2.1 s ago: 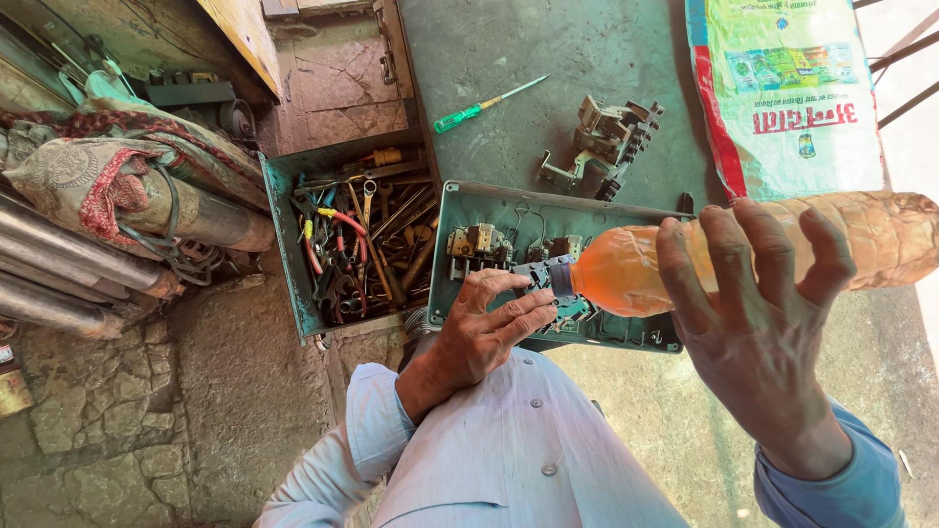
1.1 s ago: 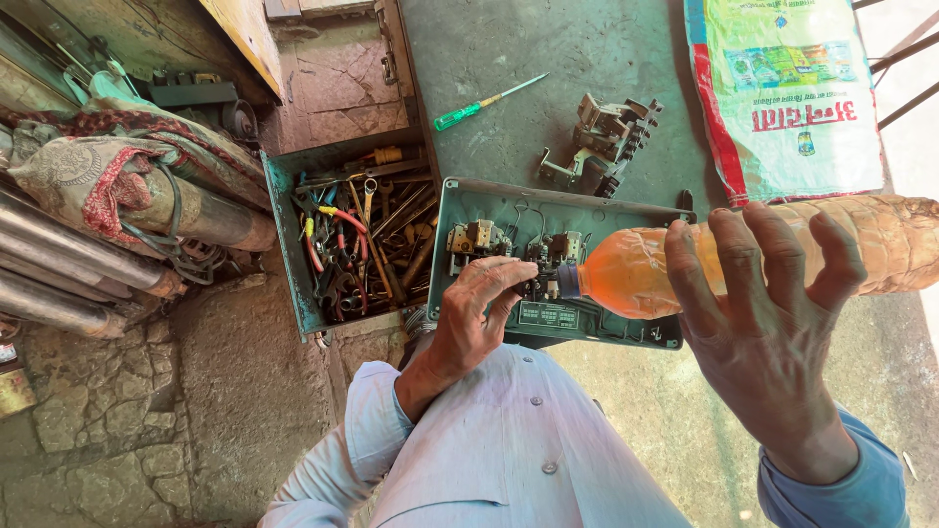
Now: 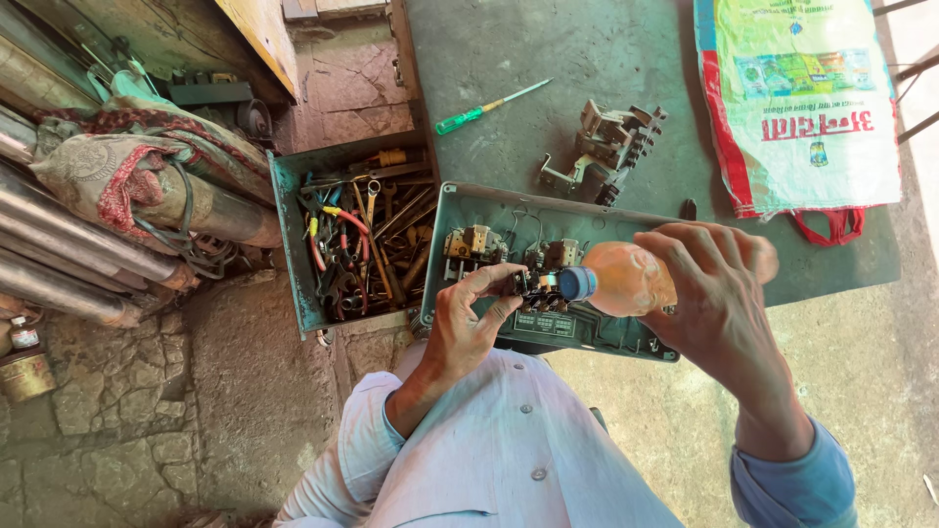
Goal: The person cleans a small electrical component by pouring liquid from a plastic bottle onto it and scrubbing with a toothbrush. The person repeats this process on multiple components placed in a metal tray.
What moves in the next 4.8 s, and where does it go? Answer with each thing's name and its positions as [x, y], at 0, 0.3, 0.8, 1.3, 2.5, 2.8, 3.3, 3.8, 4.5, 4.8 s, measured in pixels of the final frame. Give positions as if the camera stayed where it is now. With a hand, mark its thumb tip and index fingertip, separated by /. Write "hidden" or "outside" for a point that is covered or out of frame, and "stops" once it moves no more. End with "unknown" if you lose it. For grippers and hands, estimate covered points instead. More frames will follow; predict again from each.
plastic bottle with orange liquid: [660, 274] [708, 222] [746, 122] [715, 152] stops
small black electrical contactor block: [540, 287] [555, 288] [553, 291] [546, 286] [513, 326] [529, 345] [554, 350] [565, 320] [557, 317] [557, 316]
gray metal tray with mounted components: [558, 270] [558, 270] [558, 270] [558, 270] [593, 253] [591, 255] [584, 254] [583, 245] [571, 244] [567, 250]
left hand: [520, 299]/[522, 269] [522, 299]/[526, 268] [520, 303]/[521, 275] [516, 301]/[515, 270] [481, 334]/[490, 303] [495, 347]/[511, 320] [521, 342]/[539, 320] [527, 315]/[547, 291] stops
right hand: [635, 306]/[643, 236] [669, 249]/[710, 186] [718, 120]/[774, 90] [691, 183]/[791, 136] [598, 323]/[609, 320] [595, 324]/[604, 314] [591, 320]/[610, 306] [594, 304]/[609, 280] [583, 308]/[594, 293] [628, 316]/[636, 321]

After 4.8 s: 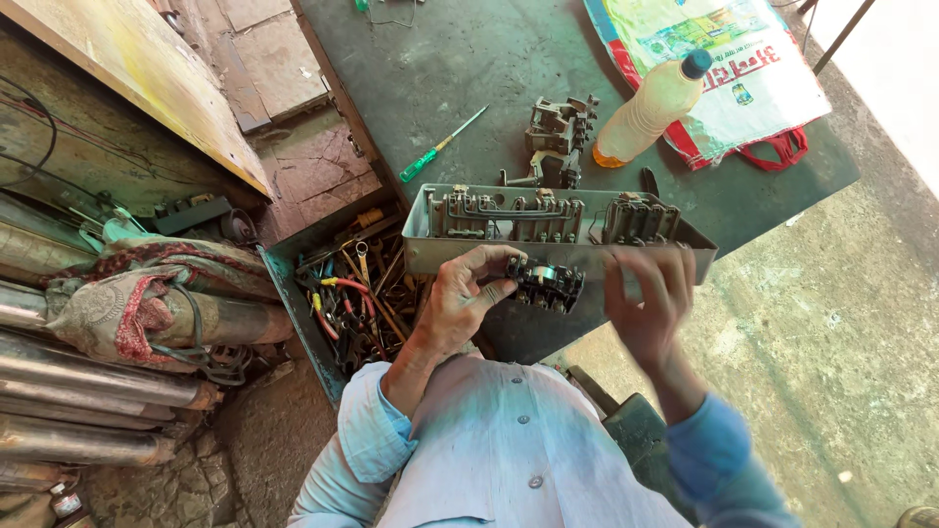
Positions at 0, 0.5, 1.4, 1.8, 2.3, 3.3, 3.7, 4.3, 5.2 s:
small black electrical contactor block: [546, 282] [547, 287] [546, 286] [542, 306] [513, 309] [527, 264] [565, 218] [545, 211] [515, 281]
green toothbrush: hidden hidden [605, 351] [647, 271] [576, 277] [603, 262] [608, 272] [598, 261] [566, 277]
left hand: [516, 288]/[524, 259] [516, 292]/[524, 264] [516, 292]/[524, 263] [512, 309]/[519, 283] [488, 313]/[494, 289] [508, 262]/[497, 244] [549, 233]/[534, 209] [540, 235]/[514, 199] [495, 270]/[488, 244]
right hand: [612, 258]/[619, 258] [512, 306]/[514, 286] [635, 377]/[616, 364] [632, 310]/[642, 278] [567, 303]/[566, 308] [629, 292]/[617, 268] [637, 289]/[611, 276] [630, 276]/[603, 268] [601, 290]/[576, 263]

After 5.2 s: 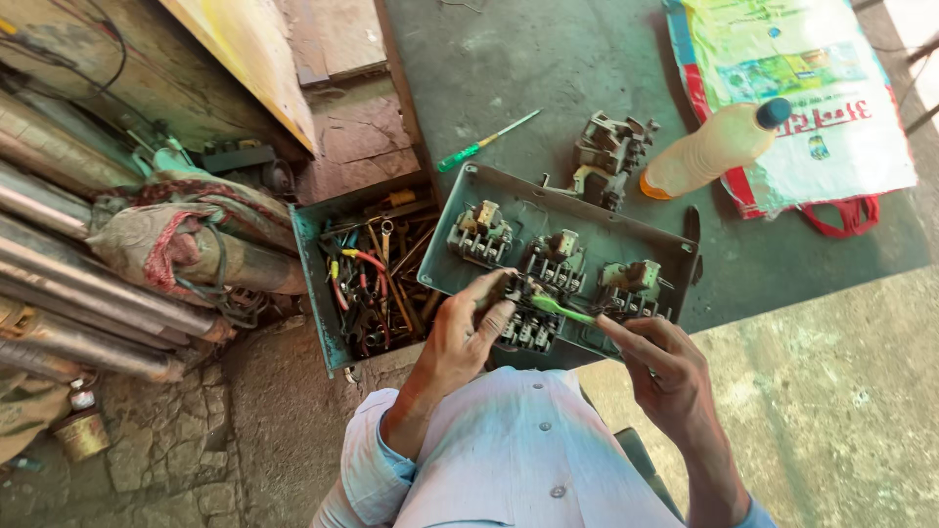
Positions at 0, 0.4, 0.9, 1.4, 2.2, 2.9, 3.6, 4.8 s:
small black electrical contactor block: [531, 314] [541, 323] [538, 321] [534, 315] [532, 311] [535, 318] [527, 316] [516, 294]
green toothbrush: [584, 318] [566, 315] [592, 316] [587, 315] [565, 306] [567, 307] [581, 315] [590, 311]
left hand: [513, 301]/[512, 268] [522, 314]/[518, 271] [515, 311]/[520, 275] [512, 301]/[513, 268] [511, 304]/[507, 269] [516, 300]/[513, 257] [515, 300]/[507, 258] [489, 285]/[492, 249]

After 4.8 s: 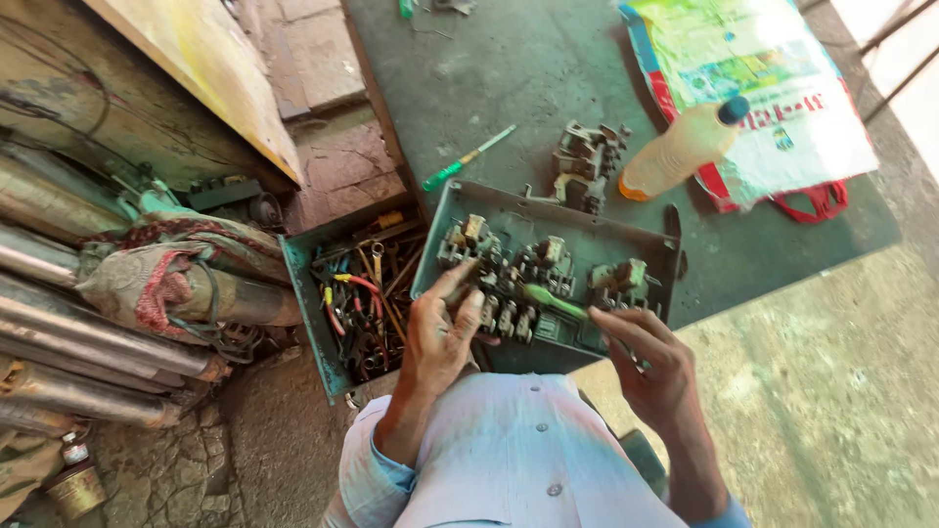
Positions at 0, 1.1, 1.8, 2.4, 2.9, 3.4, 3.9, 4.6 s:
small black electrical contactor block: [506, 302] [512, 305] [511, 306] [522, 311] [521, 317] [521, 313] stops
green toothbrush: [580, 314] [574, 313] [596, 322] [581, 315] [593, 326] [595, 318] [590, 314] [610, 314]
left hand: [479, 296]/[480, 261] [494, 312]/[486, 263] [501, 318]/[487, 270] [513, 323]/[494, 272] [514, 327]/[496, 278] [515, 324]/[494, 275] stops
right hand: [605, 335]/[595, 310] [594, 334]/[589, 313] [612, 335]/[608, 312] [599, 330]/[597, 311] [607, 334]/[601, 315] [616, 334]/[613, 315] [610, 328]/[609, 308] [626, 331]/[623, 316]

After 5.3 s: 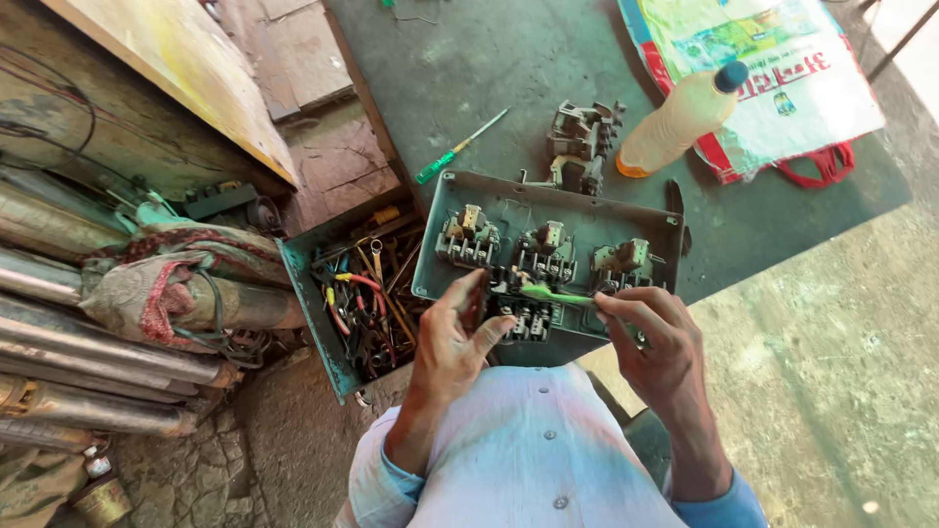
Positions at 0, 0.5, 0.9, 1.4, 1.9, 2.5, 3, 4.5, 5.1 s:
small black electrical contactor block: [521, 305] [521, 309] [515, 301] [544, 276] [572, 285] [569, 286] [562, 281] [546, 316] [545, 315]
green toothbrush: [581, 299] [586, 305] [600, 302] [585, 337] [587, 339] [586, 340] [586, 336] [581, 303] [588, 302]
left hand: [512, 320]/[491, 269] [510, 325]/[492, 276] [510, 315]/[486, 266] [541, 307]/[517, 252] [548, 323]/[552, 275] [545, 323]/[549, 281] [541, 318]/[537, 277] [542, 326]/[519, 277] [541, 322]/[514, 274]
right hand: [607, 318]/[607, 302] [610, 320]/[610, 304] [620, 322]/[621, 304] [599, 347]/[573, 330] [595, 343]/[569, 324] [595, 348]/[567, 325] [599, 344]/[571, 321] [619, 331]/[592, 301] [611, 319]/[593, 293]

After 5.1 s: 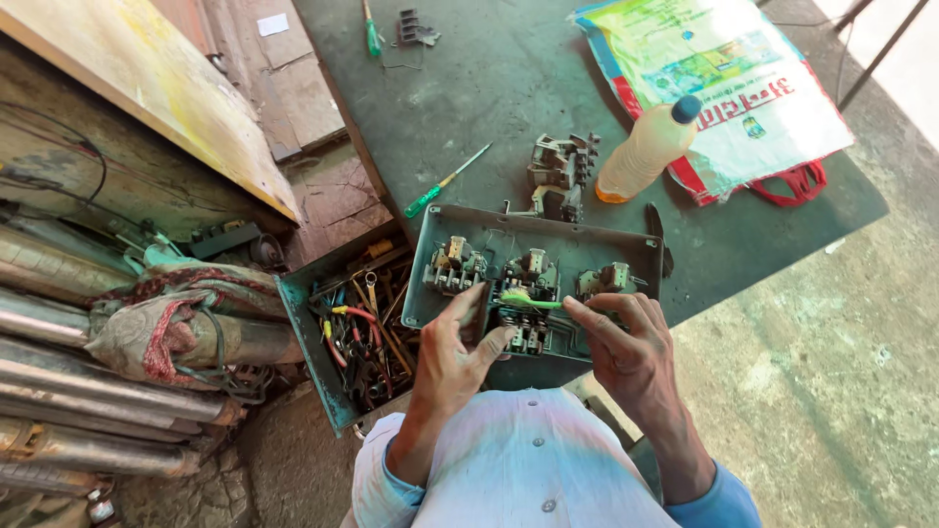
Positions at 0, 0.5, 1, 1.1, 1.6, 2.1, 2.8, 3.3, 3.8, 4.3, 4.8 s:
plastic bottle with orange liquid: [647, 153] [647, 153] [647, 153] [647, 153] [647, 153] [647, 153] [647, 153] [647, 153] [647, 153] [653, 144] [630, 194]
small black electrical contactor block: [519, 320] [522, 321] [518, 312] [503, 314] [505, 309] [501, 309] [513, 314] [512, 310] [513, 310] [522, 308] [519, 303]
green toothbrush: [559, 305] [562, 305] [549, 308] [583, 301] [539, 307] [577, 310] [530, 292] [525, 294] [735, 262] [703, 127] [639, 226]
left hand: [515, 326]/[489, 282] [520, 328]/[490, 281] [510, 332]/[490, 286] [502, 329]/[483, 285] [495, 330]/[477, 282] [490, 325]/[478, 281] [497, 321]/[491, 281] [492, 313]/[486, 276] [493, 314]/[493, 280] [507, 316]/[501, 279] [502, 311]/[496, 276]
right hand: [584, 321]/[562, 296] [593, 325]/[569, 300] [595, 329]/[570, 308] [603, 318]/[587, 292] [588, 329]/[560, 308] [598, 316]/[575, 293] [579, 312]/[544, 290] [562, 311]/[535, 289] [670, 240]/[689, 222] [628, 156]/[663, 125] [612, 219]/[632, 170]

